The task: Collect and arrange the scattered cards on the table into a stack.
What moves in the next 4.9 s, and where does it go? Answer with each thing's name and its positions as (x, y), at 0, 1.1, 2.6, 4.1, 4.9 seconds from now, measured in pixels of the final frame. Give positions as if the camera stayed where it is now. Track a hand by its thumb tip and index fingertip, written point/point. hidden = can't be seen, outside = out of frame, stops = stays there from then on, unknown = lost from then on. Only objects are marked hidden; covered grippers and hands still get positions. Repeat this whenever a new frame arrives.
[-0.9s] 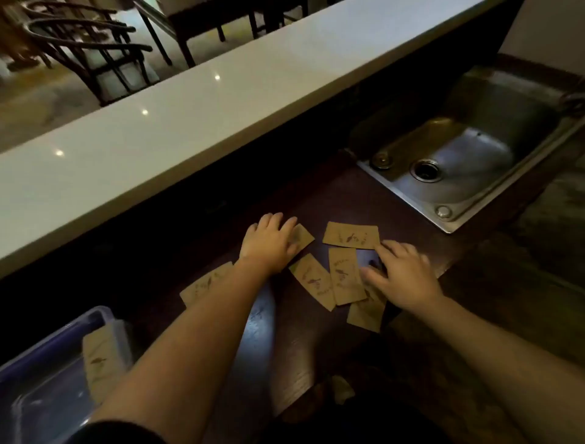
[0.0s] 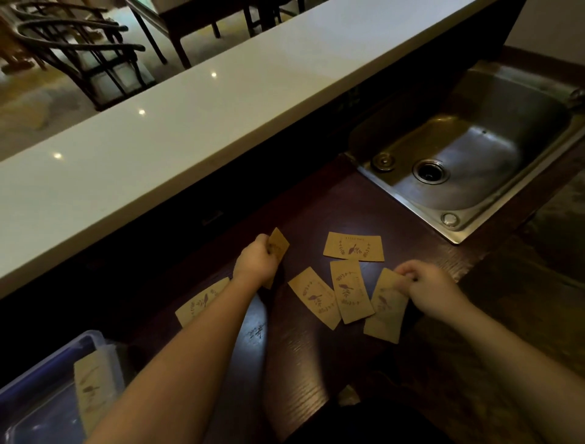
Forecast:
stack of brown printed cards: (275, 251) (315, 331) (287, 322) (283, 332) (205, 311)
left hand: (273, 251)/(271, 244) (313, 321)/(319, 309) (276, 316)/(281, 304) (279, 322)/(284, 310) (189, 326)/(170, 325)
right hand: (394, 280)/(394, 279) (354, 251)/(362, 226) (341, 280)/(340, 272) (281, 327)/(291, 318) (217, 304)/(217, 293)

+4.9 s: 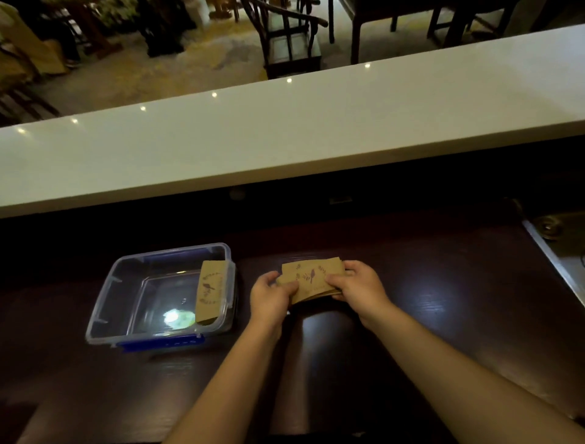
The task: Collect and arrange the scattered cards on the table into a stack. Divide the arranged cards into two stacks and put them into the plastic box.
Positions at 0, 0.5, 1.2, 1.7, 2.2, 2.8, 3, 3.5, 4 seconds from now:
stack of brown printed cards: (313, 278) (307, 273) (308, 288) (311, 295) (299, 288) (217, 298) (186, 290) (175, 293) (187, 296)
left hand: (297, 283)/(279, 273) (300, 278)/(277, 263) (301, 300)/(283, 271) (300, 312)/(291, 281) (292, 310)/(282, 286) (209, 302)/(209, 287) (179, 293)/(189, 285) (171, 290)/(173, 288) (186, 293)/(185, 293)
right hand: (326, 278)/(328, 268) (316, 276)/(327, 267) (320, 297)/(326, 261) (320, 305)/(330, 270) (314, 287)/(325, 244) (221, 294)/(216, 288) (193, 290)/(191, 283) (234, 285)/(246, 275) (222, 295)/(219, 287)

